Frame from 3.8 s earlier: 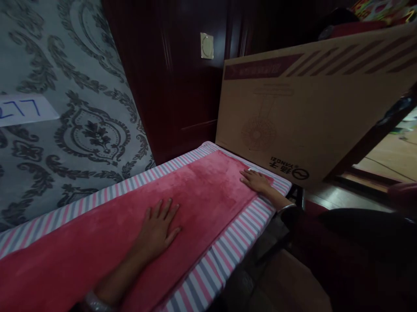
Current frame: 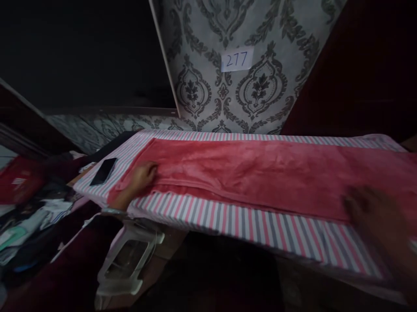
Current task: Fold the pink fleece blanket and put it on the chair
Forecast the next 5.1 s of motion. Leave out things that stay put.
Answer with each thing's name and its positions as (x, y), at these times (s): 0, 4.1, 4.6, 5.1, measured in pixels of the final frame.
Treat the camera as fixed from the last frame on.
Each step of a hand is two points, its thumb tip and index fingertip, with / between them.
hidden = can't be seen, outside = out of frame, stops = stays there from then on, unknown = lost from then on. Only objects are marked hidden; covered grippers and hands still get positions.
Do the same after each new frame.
pink fleece blanket: (280, 176) (241, 170) (235, 170) (246, 173)
right hand: (344, 197)/(335, 181) (295, 192)/(297, 184) (279, 204)/(277, 191) (276, 207)/(271, 195)

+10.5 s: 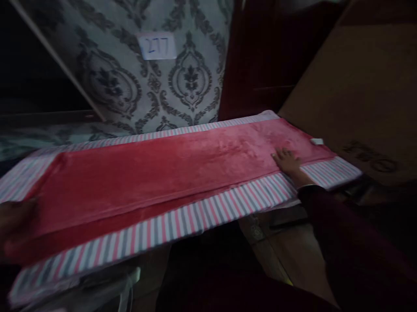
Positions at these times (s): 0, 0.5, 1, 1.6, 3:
right hand: (271, 154)/(272, 147) (228, 185)/(222, 173) (216, 196)/(209, 187) stops

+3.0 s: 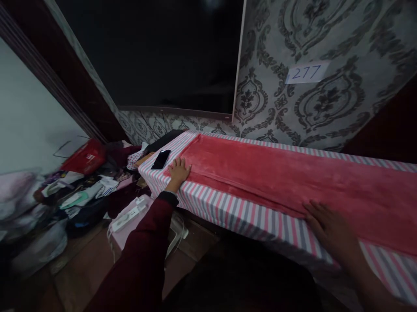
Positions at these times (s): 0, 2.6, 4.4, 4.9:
pink fleece blanket: (293, 178) (311, 183) (296, 179) (290, 176)
right hand: (307, 217)/(301, 205) (318, 214)/(310, 209) (309, 217)/(303, 206) (309, 218)/(304, 206)

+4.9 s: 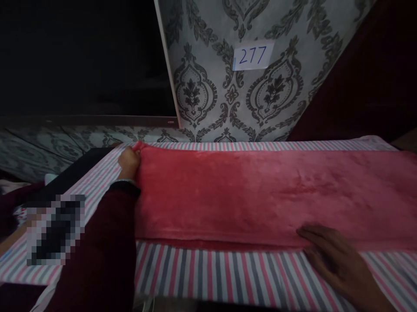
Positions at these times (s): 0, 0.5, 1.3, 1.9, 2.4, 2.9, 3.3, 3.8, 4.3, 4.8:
pink fleece blanket: (270, 195) (276, 192) (297, 196) (358, 199) (351, 202) (328, 193) (337, 193) (339, 194) (328, 191) (320, 193)
left hand: (138, 151)/(132, 152) (132, 171)/(124, 175) unknown
right hand: (307, 249)/(296, 233) (306, 247)/(293, 232) (301, 243)/(287, 228) (301, 241)/(288, 227) (279, 198)/(272, 184) (236, 166)/(233, 150) (255, 168)/(250, 150) (255, 171)/(249, 155) (233, 149)/(233, 139) (233, 156)/(238, 150)

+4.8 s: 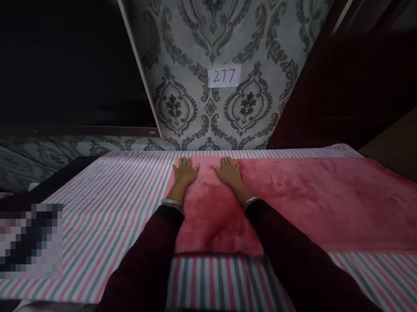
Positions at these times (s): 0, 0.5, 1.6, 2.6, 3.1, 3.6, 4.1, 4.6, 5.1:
pink fleece blanket: (290, 199) (297, 200) (309, 208) (329, 225) (329, 223) (320, 217) (318, 217) stops
left hand: (197, 164)/(190, 158) (197, 169)/(191, 165) (169, 218)/(173, 202) (175, 242)/(178, 232) (163, 229)/(167, 230) (169, 231)/(174, 228) (168, 235)/(175, 231) (176, 226)/(181, 225) (172, 241)/(177, 239)
right hand: (213, 165)/(220, 159) (220, 171)/(223, 165) (243, 217)/(239, 198) (249, 222)/(239, 200) (247, 224)/(236, 198) (253, 222)/(244, 216) (259, 239)/(244, 231) (254, 234)/(244, 231) (251, 247)/(243, 240)

